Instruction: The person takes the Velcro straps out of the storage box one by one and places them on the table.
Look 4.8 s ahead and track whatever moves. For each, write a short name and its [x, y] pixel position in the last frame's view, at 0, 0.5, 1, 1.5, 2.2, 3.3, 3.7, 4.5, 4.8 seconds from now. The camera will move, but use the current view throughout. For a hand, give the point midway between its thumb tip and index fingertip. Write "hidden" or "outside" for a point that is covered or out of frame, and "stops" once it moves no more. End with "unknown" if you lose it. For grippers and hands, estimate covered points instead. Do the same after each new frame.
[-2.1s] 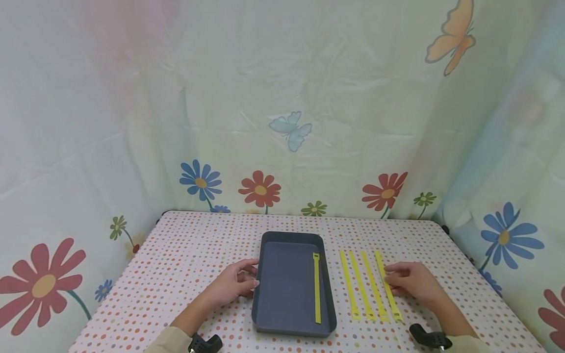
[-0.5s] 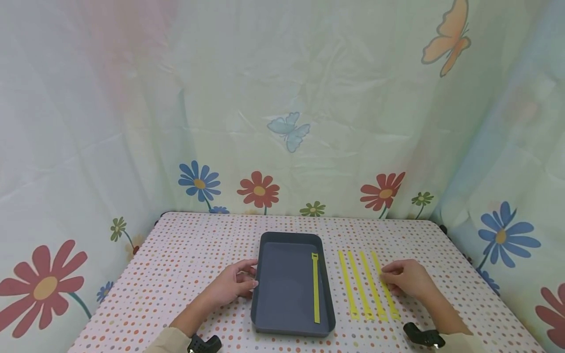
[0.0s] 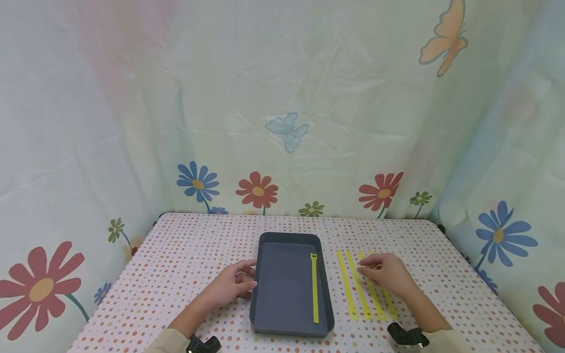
yellow Velcro strap: [315, 287] [315, 287] [315, 287] [315, 288] [315, 288] [310, 286] [311, 285] [300, 277] [294, 273]
right hand: [371, 268] [343, 265] [326, 273] [325, 282] [326, 287] [324, 285] [325, 284] [313, 278] [308, 274]

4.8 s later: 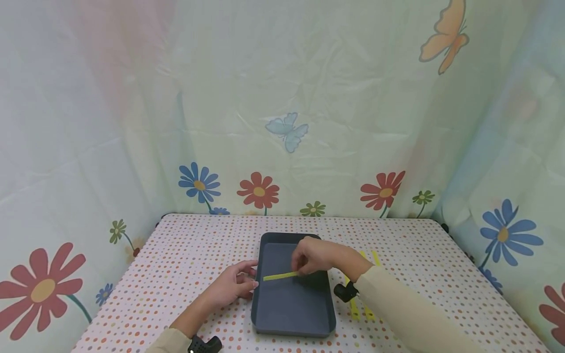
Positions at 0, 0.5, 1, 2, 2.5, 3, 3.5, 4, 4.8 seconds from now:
yellow Velcro strap: [296, 274] [291, 268] [293, 268] [297, 269] [303, 273] [315, 274] [336, 276] [360, 278] [384, 279]
right hand: [309, 275] [302, 270] [300, 267] [306, 263] [312, 261] [326, 260] [348, 262] [371, 264] [394, 265]

